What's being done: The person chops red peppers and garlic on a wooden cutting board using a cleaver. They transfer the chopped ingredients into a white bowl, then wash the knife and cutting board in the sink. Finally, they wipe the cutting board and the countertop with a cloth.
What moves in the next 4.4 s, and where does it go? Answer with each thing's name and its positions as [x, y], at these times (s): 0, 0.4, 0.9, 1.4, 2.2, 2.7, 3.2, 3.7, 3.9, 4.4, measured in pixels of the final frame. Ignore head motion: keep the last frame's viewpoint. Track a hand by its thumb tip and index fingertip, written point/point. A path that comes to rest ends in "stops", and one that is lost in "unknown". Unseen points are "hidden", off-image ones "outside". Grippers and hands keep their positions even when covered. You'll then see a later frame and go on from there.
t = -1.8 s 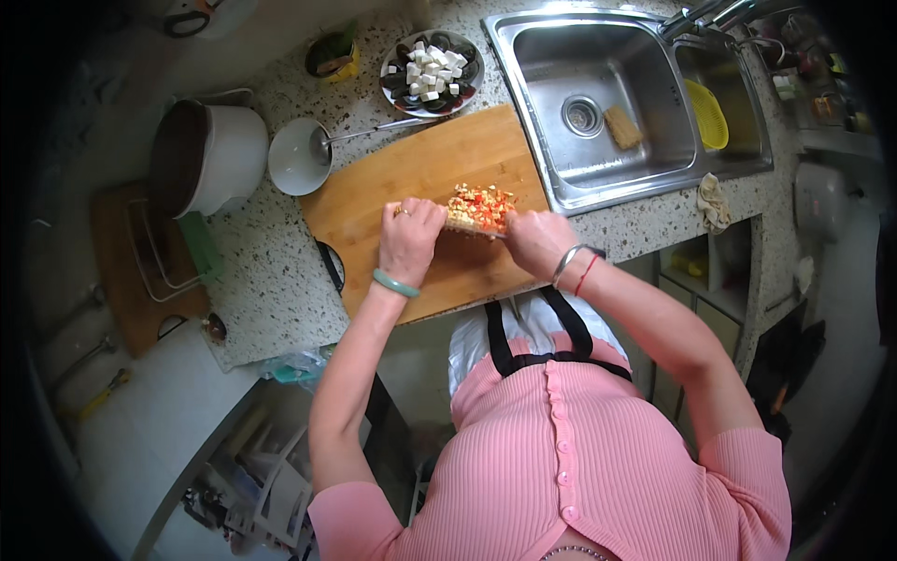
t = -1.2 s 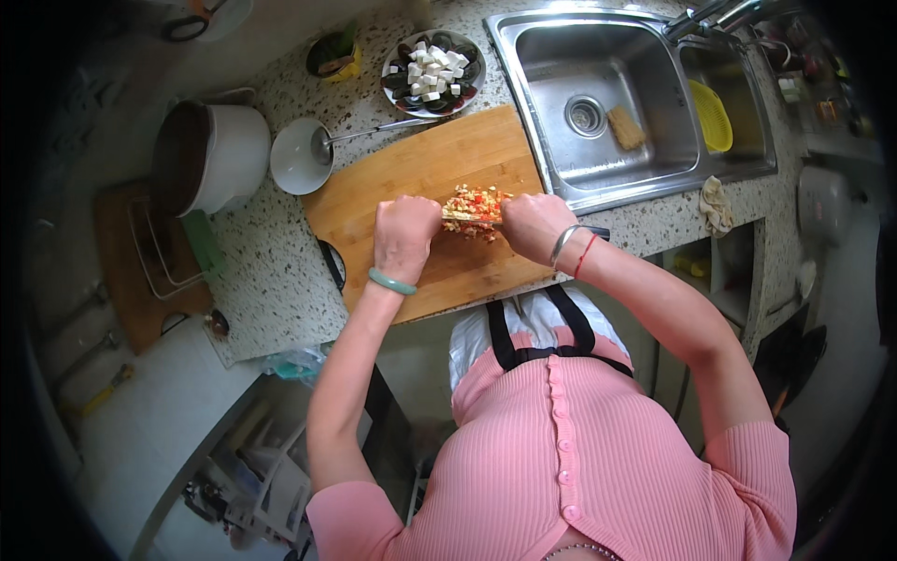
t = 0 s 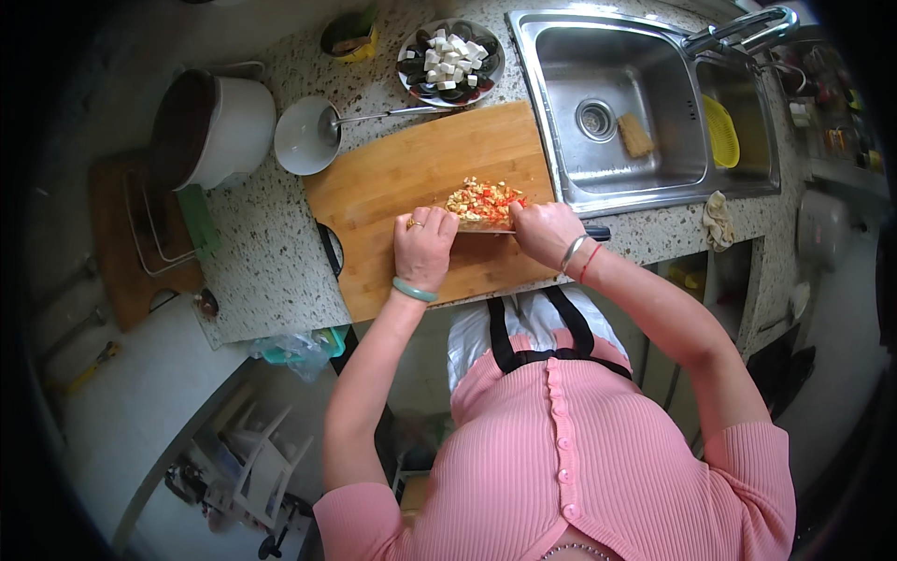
steel cleaver with black handle: [491, 230] [491, 210] [490, 218] [494, 202] [498, 222] [502, 205] [498, 221] [533, 200] [533, 197] [493, 211]
left hand: [448, 226]/[449, 222] [447, 213]/[449, 210] [444, 218]/[447, 215] [448, 211]/[450, 207] [454, 222]/[456, 218] [463, 204]/[465, 201] [460, 219]/[461, 215] [506, 174]/[506, 174] [505, 171]/[508, 171] [454, 194]/[457, 191]
right hand: [521, 222]/[524, 219] [522, 210]/[530, 211] [524, 213]/[526, 213] [525, 203]/[533, 206] [531, 216]/[535, 213] [537, 197]/[537, 195] [531, 215]/[535, 211] [563, 221]/[565, 220] [561, 221]/[564, 222] [524, 223]/[529, 223]

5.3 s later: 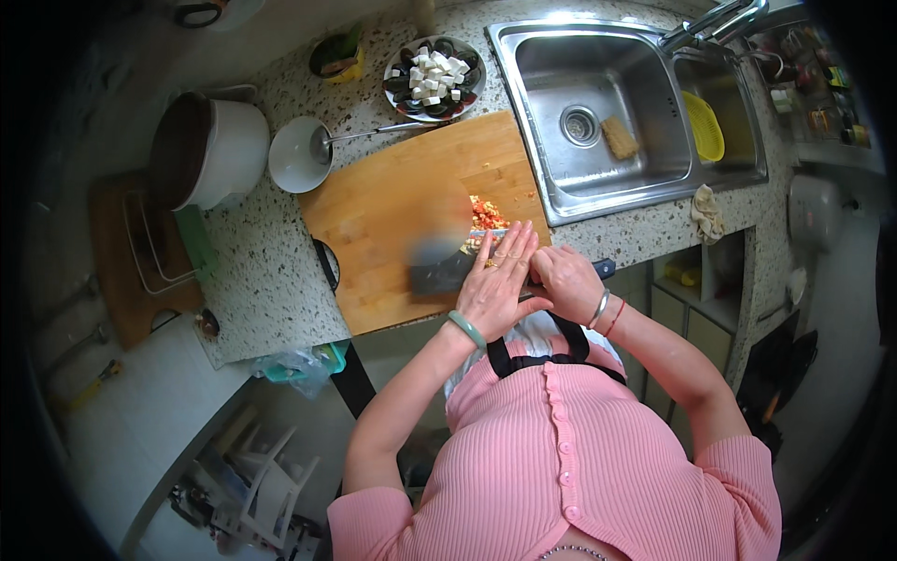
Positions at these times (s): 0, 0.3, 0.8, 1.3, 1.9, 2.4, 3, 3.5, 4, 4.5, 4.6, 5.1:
steel cleaver with black handle: [457, 264] [457, 259] [537, 236] [518, 200] [520, 227] [525, 196] [498, 199] [505, 217] [526, 249] [504, 250] [503, 252] [473, 224]
chopped red peppers and garlic: [486, 220] [486, 220] [462, 212] [462, 213] [453, 213] [469, 217] stops
left hand: [550, 306]/[532, 234] [547, 300]/[534, 227] [488, 262]/[463, 204] [523, 292]/[514, 236] [522, 282]/[508, 216] [481, 234]/[483, 202] [469, 234]/[480, 211] [471, 228]/[483, 202] [454, 219]/[446, 191] [447, 211]/[440, 182] [430, 203]/[424, 176] [392, 204]/[389, 188]
right hand: [529, 285]/[541, 273] [538, 277]/[548, 267] [599, 261]/[599, 245] [555, 229]/[557, 252] [559, 250]/[564, 282] [566, 253]/[566, 222] [541, 253]/[542, 222] [547, 270]/[543, 245] [579, 265]/[574, 256] [563, 240]/[558, 234] [550, 260]/[546, 253] [512, 262]/[516, 269]

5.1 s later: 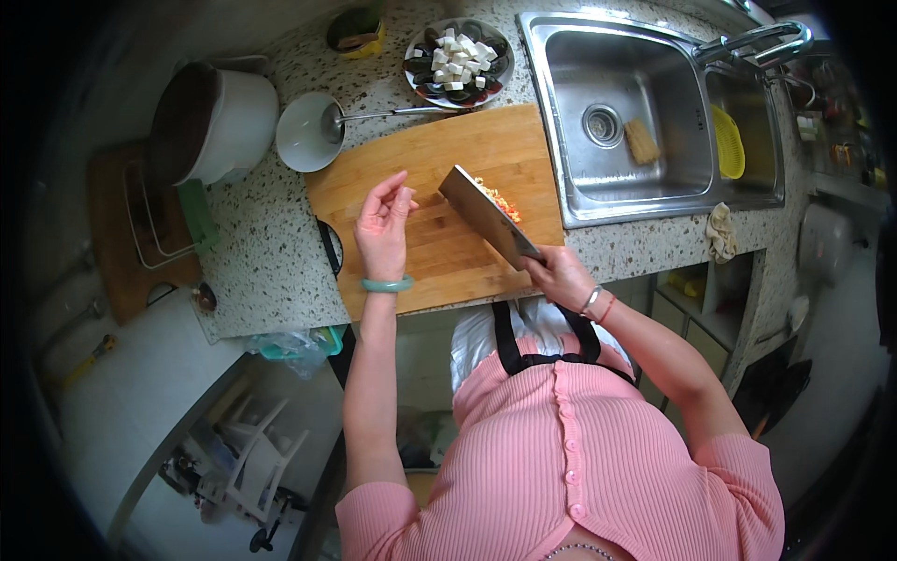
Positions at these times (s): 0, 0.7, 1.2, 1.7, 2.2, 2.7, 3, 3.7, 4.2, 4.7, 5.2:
steel cleaver with black handle: [485, 216] [446, 163] [450, 165] [446, 168] [446, 168] [446, 168] [446, 168] [446, 168] [448, 158] [471, 156] [498, 187]
white bowl: [311, 132] [311, 132] [309, 133] [309, 133] [316, 173] [375, 140] [557, 104] [616, 132] [362, 204] [356, 204] [364, 204]
metal ladle: [374, 115] [374, 115] [374, 115] [370, 113] [378, 102] [387, 98] stops
left hand: [403, 191]/[401, 174] [325, 165]/[337, 169] [318, 159]/[326, 163] [324, 164]/[322, 156] [316, 212]/[318, 196] [366, 179]/[376, 171] [518, 135]/[514, 114] [560, 153]/[541, 131] [360, 237]/[370, 235] [354, 236]/[364, 237] [350, 235]/[367, 238]
right hand: [522, 261]/[525, 268] [503, 178]/[483, 135] [499, 169]/[482, 142] [398, 116]/[401, 108] [410, 107]/[410, 105] [422, 94]/[429, 101] [584, 121]/[577, 106] [640, 145]/[632, 125] [537, 170]/[508, 147] [543, 167]/[523, 137] [563, 226]/[553, 205]

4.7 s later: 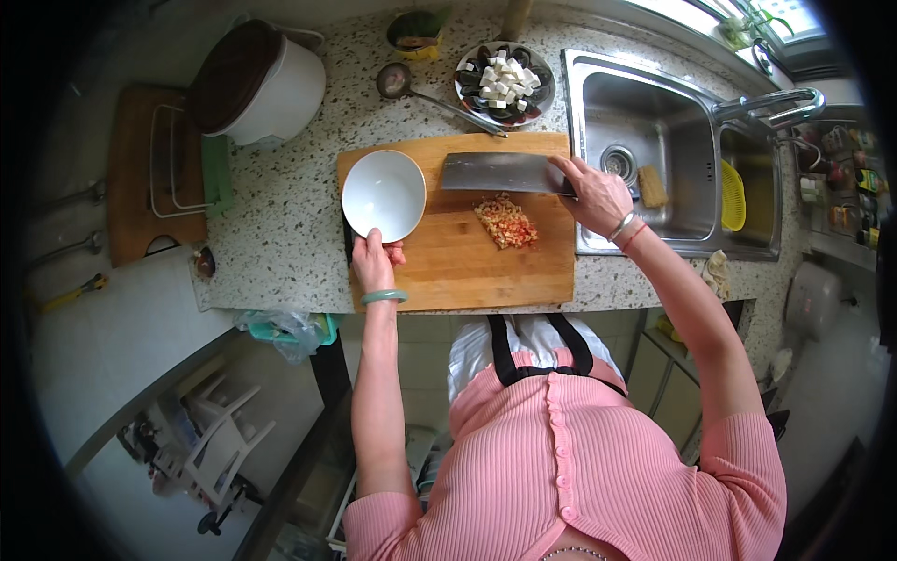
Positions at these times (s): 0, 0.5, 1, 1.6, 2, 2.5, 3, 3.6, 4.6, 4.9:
steel cleaver with black handle: [499, 173] [520, 205] [501, 232] [517, 231] [516, 218] [514, 194] [507, 232] [554, 241] [567, 240] [532, 233]
left hand: [375, 227]/[384, 230] [373, 224]/[387, 231] [449, 249]/[439, 232] [487, 224]/[488, 221] [484, 208]/[485, 206] [484, 190]/[486, 188] [540, 279]/[532, 221] [498, 225]/[487, 188] [495, 215]/[487, 185] [496, 211]/[487, 183]
right hand: [566, 193]/[553, 163] [577, 250]/[570, 229] [553, 265]/[549, 256] [559, 237]/[567, 240] [553, 221]/[564, 221] [553, 207]/[567, 208] [570, 252]/[571, 228] [613, 271]/[610, 249] [579, 284]/[580, 304] [538, 279]/[539, 302]

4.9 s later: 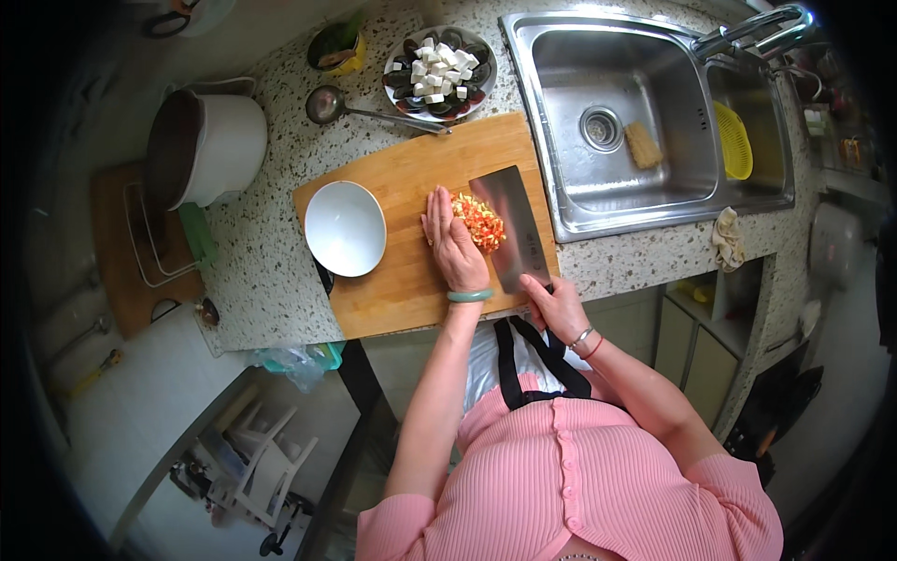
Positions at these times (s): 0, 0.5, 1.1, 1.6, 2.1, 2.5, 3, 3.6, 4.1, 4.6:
steel cleaver with black handle: [513, 224] [470, 230] [364, 206] [375, 215] [423, 235] [477, 248] [486, 266] [510, 268] [483, 281] [463, 217]
chopped red peppers and garlic: [478, 222] [448, 230] [354, 228] stops
left hand: [455, 219]/[443, 187] [411, 235]/[414, 195] [307, 240]/[327, 203] [429, 317]/[405, 239] [382, 260]/[341, 207] [351, 231]/[341, 210] [409, 263]/[404, 249] [453, 260]/[446, 258] [421, 285]/[428, 261] [351, 256]/[347, 225]
right hand: [522, 278]/[528, 301] [490, 286]/[498, 306] [420, 266]/[433, 264] [430, 263]/[444, 279] [484, 276]/[501, 296] [536, 289]/[544, 296] [556, 276]/[549, 254] [549, 306]/[562, 321] [521, 322]/[539, 337] [503, 291]/[507, 284]

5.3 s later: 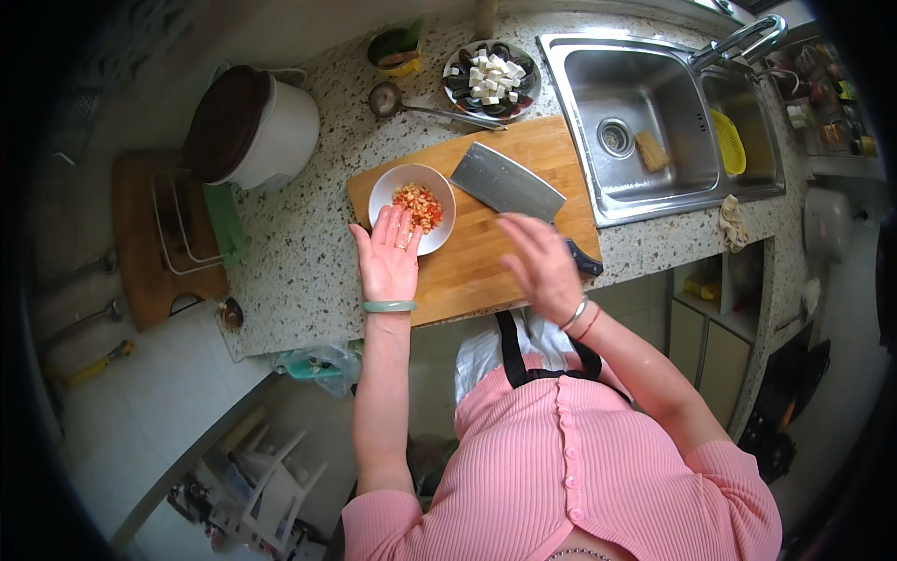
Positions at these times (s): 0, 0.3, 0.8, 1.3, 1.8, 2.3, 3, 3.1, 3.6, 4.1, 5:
chopped red peppers and garlic: [418, 208] [418, 208] [418, 207] [513, 187] [745, 201] [779, 225] [786, 222] stops
white bowl: [412, 209] [412, 209] [414, 207] [510, 178] [751, 203] [785, 227] [796, 221] stops
left hand: [348, 224]/[389, 206] [333, 235]/[382, 210] [412, 222]/[401, 196] [536, 179]/[538, 161] [754, 185]/[755, 183] [775, 216]/[771, 211] [712, 144]/[721, 158] [692, 127]/[706, 142] [659, 74]/[671, 79] [657, 71]/[664, 79] [665, 124]/[660, 117]
right hand: [501, 270]/[499, 224] [411, 276]/[401, 235] [442, 211]/[451, 203] [541, 201]/[528, 203] [743, 226]/[734, 223] [772, 242]/[766, 236] [741, 186]/[737, 193] [738, 154]/[732, 161] [727, 51]/[724, 58] [702, 71]/[689, 72] [632, 90]/[629, 101]

